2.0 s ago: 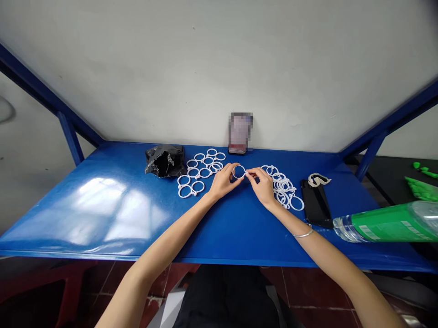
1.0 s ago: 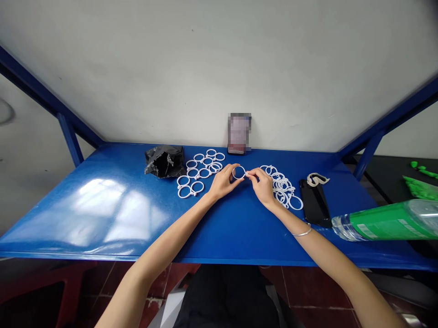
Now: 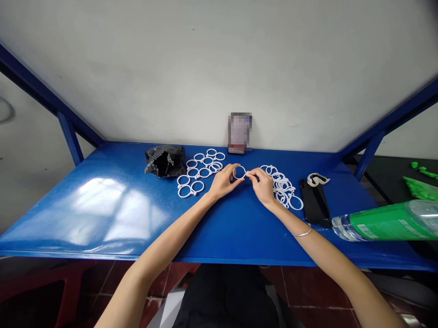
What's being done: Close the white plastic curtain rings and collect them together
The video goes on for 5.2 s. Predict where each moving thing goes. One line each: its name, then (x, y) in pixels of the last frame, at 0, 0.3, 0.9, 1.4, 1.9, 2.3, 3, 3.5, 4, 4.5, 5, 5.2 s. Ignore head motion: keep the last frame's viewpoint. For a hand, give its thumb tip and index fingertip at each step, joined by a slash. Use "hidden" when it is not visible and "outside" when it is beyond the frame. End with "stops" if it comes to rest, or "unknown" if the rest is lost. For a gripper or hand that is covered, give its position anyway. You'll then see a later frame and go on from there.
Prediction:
left hand: (245, 178)/(241, 167) (244, 177)/(240, 167) (243, 176)/(239, 164) (243, 177)/(240, 166) (245, 180)/(243, 169) (247, 180)/(244, 166) (240, 173)/(241, 169) (239, 171)/(240, 171) (238, 171)/(240, 171) stops
right hand: (249, 173)/(247, 178) (248, 173)/(246, 176) (246, 172)/(244, 171) (246, 173)/(243, 172) (244, 176)/(240, 171) (246, 171)/(244, 166) (251, 168)/(248, 164) (241, 177)/(244, 162) (240, 176)/(243, 165) stops

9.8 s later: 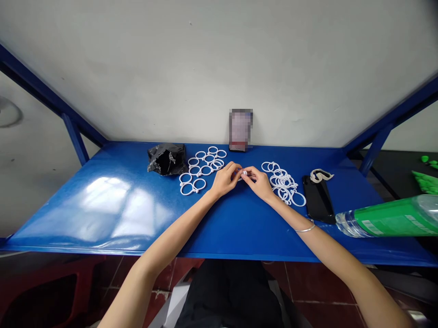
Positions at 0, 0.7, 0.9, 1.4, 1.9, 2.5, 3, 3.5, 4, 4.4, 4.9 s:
left hand: (242, 171)/(242, 171) (240, 168)/(240, 170) (239, 167)/(239, 169) (247, 175)/(243, 166) (247, 174)/(242, 164) (248, 176)/(243, 165) (249, 177)/(243, 166) (249, 177)/(244, 166) (245, 171)/(242, 177) (241, 165)/(236, 179) (239, 162)/(236, 179)
right hand: (241, 174)/(241, 173) (247, 169)/(245, 164) (248, 169)/(244, 165) (247, 169)/(245, 169) (248, 169)/(245, 167) (249, 169)/(246, 169) (249, 169)/(247, 170) (249, 169)/(247, 170) (245, 170)/(244, 170) (243, 172)/(241, 170) (242, 174)/(242, 176)

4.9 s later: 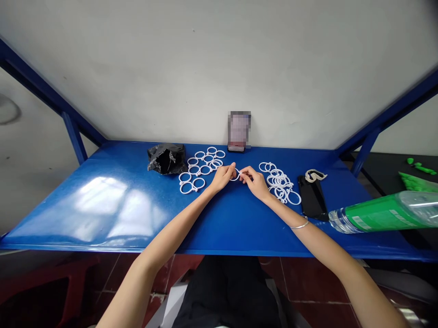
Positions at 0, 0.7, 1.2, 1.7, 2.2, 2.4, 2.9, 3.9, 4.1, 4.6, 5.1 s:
left hand: (237, 162)/(234, 179) (237, 165)/(234, 176) (244, 176)/(239, 167) (241, 175)/(239, 167) (240, 177)/(239, 169) (240, 178)/(239, 169) (241, 179)/(239, 170) (242, 175)/(239, 166) stops

